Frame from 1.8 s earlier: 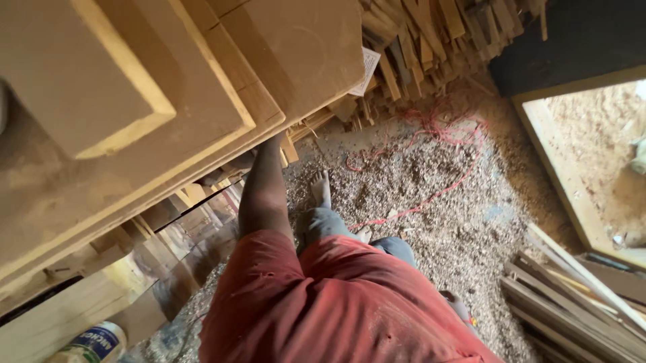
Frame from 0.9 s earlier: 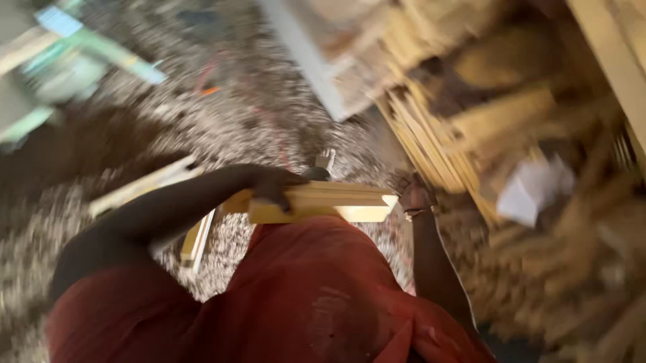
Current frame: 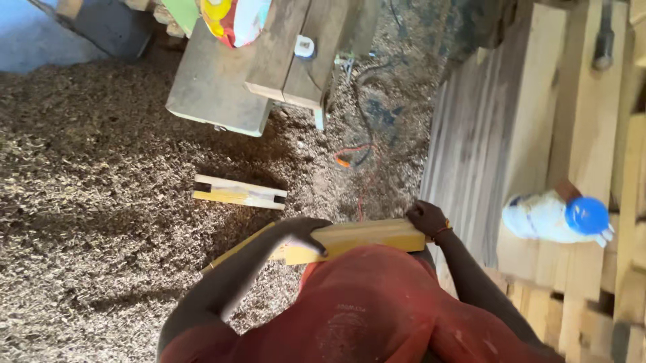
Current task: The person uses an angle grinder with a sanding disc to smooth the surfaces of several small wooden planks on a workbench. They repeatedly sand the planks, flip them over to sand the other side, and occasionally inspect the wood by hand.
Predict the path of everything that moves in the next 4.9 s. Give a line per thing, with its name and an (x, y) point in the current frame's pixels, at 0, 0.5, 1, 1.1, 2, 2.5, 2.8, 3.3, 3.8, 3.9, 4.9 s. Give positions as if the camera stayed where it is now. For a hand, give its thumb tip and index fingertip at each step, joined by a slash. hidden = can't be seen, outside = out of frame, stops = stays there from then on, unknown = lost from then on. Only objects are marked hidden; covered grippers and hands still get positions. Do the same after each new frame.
bundle of small wooden planks: (348, 239) (383, 139) (394, 46) (383, 15) outside outside stops
white tape measure: (304, 47) (304, 47) (304, 47) (304, 47) (304, 47) (304, 47) (304, 47) (304, 47) (304, 47) (304, 44) (270, 52)
left hand: (324, 258)/(334, 226) (370, 172)/(360, 133) (404, 84)/(371, 59) (396, 47)/(365, 22) outside outside outside outside (311, 5)/(288, 7) (315, 15)/(293, 14) outside
right hand: (407, 209)/(413, 211) (427, 84)/(430, 86) outside outside outside outside outside outside outside outside outside

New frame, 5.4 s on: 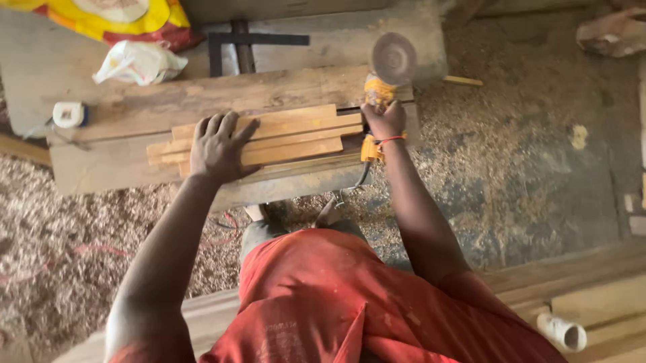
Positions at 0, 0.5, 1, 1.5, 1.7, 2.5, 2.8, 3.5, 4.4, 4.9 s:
yellow angle grinder: (381, 93) (413, 165) (319, 196) (316, 207) (306, 207) (237, 188) (185, 186) (244, 185) (166, 204) (214, 195)
left hand: (258, 168)/(257, 121) (257, 167)/(248, 119) (314, 271)/(316, 231) (304, 279)/(292, 231) (317, 285)/(276, 237) (269, 247)/(222, 198) (229, 240)/(180, 197) (274, 235)/(227, 190) (209, 241)/(161, 207) (254, 239)/(208, 202)
right hand: (364, 105)/(380, 106) (419, 162)/(396, 158) (317, 219)/(304, 185) (319, 209)/(306, 198) (301, 206)/(298, 201) (233, 198)/(238, 188) (182, 205)/(189, 188) (251, 189)/(247, 184) (173, 207)/(174, 207) (219, 199)/(214, 196)

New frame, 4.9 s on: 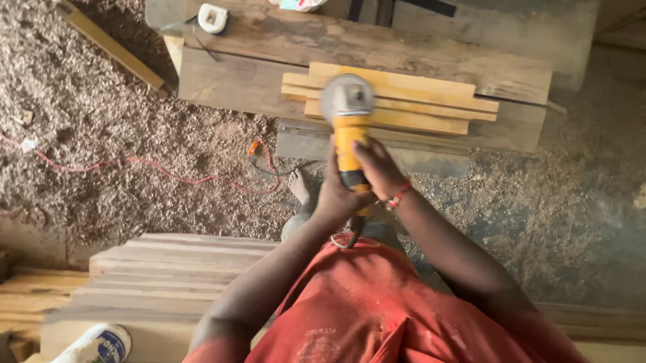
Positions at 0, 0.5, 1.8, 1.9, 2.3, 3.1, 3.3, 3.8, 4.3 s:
yellow angle grinder: (350, 137) (431, 148) (476, 154) (461, 148) (361, 137) (391, 143) (427, 148) (421, 143) (368, 135)
left hand: (373, 193)/(331, 143) (442, 208)/(410, 146) (483, 209)/(453, 144) (466, 206)/(435, 144) (397, 189)/(350, 142) (425, 197)/(382, 146) (449, 208)/(408, 151) (438, 200)/(401, 144) (400, 189)/(353, 139)
right hand: (354, 143)/(340, 139) (436, 155)/(420, 148) (483, 157)/(461, 150) (467, 152)/(446, 145) (364, 143)/(354, 140) (397, 150)/(382, 148) (434, 154)/(416, 149) (428, 148)/(410, 143) (371, 140)/(358, 139)

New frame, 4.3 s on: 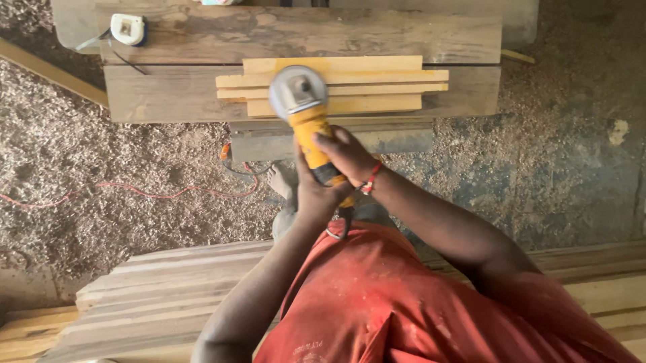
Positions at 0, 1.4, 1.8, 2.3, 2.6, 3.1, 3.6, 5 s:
yellow angle grinder: (311, 131) (341, 128) (252, 130) (245, 131) (315, 129) (431, 128) (317, 125) (287, 131)
left hand: (353, 182)/(297, 138) (361, 186)/(317, 131) (288, 184)/(236, 138) (287, 182)/(230, 140) (351, 187)/(302, 135) (448, 188)/(408, 125) (360, 177)/(308, 131) (317, 186)/(264, 135)
right hand: (314, 136)/(304, 136) (347, 132)/(335, 126) (259, 136)/(253, 136) (248, 137)/(243, 137) (319, 136)/(308, 135) (437, 131)/(419, 127) (319, 130)/(309, 129) (293, 132)/(284, 131)

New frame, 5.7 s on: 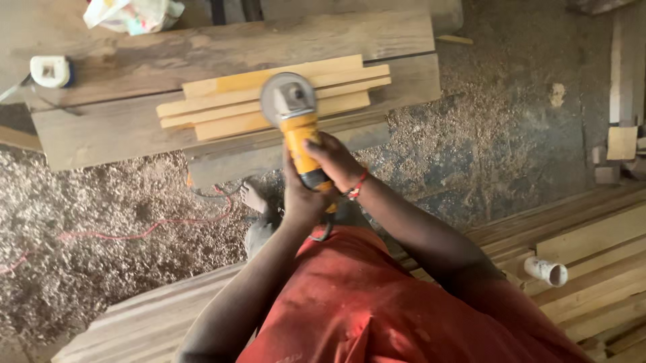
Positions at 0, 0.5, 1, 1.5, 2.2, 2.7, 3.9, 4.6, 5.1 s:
yellow angle grinder: (300, 135) (360, 126) (400, 117) (276, 146) (227, 155) (290, 141) (277, 183) (316, 169) (265, 181)
left hand: (339, 187)/(287, 142) (389, 177)/(344, 130) (430, 171)/(381, 119) (319, 191)/(261, 152) (268, 202)/(208, 162) (328, 191)/(276, 147) (322, 229)/(260, 190) (349, 219)/(297, 175) (313, 222)/(256, 186)
right hand: (305, 141)/(293, 140) (368, 129)/(351, 128) (405, 122)/(389, 120) (280, 147)/(270, 149) (236, 159)/(228, 157) (293, 146)/(284, 147) (283, 192)/(272, 185) (320, 177)/(310, 170) (268, 188)/(265, 181)

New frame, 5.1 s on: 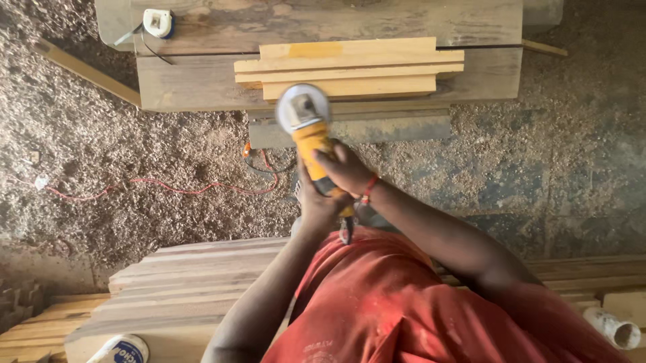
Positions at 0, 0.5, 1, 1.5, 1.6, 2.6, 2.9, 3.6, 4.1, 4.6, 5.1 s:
yellow angle grinder: (313, 146) (394, 148) (328, 146) (335, 147) (308, 145) (294, 148) (284, 143) (439, 147) (342, 145) (284, 144) (349, 142)
left hand: (350, 193)/(304, 150) (407, 204)/(369, 146) (359, 197)/(313, 150) (362, 196)/(319, 149) (341, 196)/(295, 151) (332, 194)/(282, 152) (324, 192)/(279, 151) (452, 204)/(414, 144) (368, 200)/(321, 147) (327, 186)/(273, 155) (381, 194)/(333, 148)
right hand: (314, 155)/(312, 149) (392, 153)/(380, 146) (329, 150)/(321, 150) (338, 151)/(328, 146) (310, 152)/(305, 150) (293, 153)/(289, 153) (285, 151)/(288, 149) (444, 149)/(429, 144) (340, 160)/(335, 148) (280, 159)/(292, 149) (344, 156)/(340, 149)

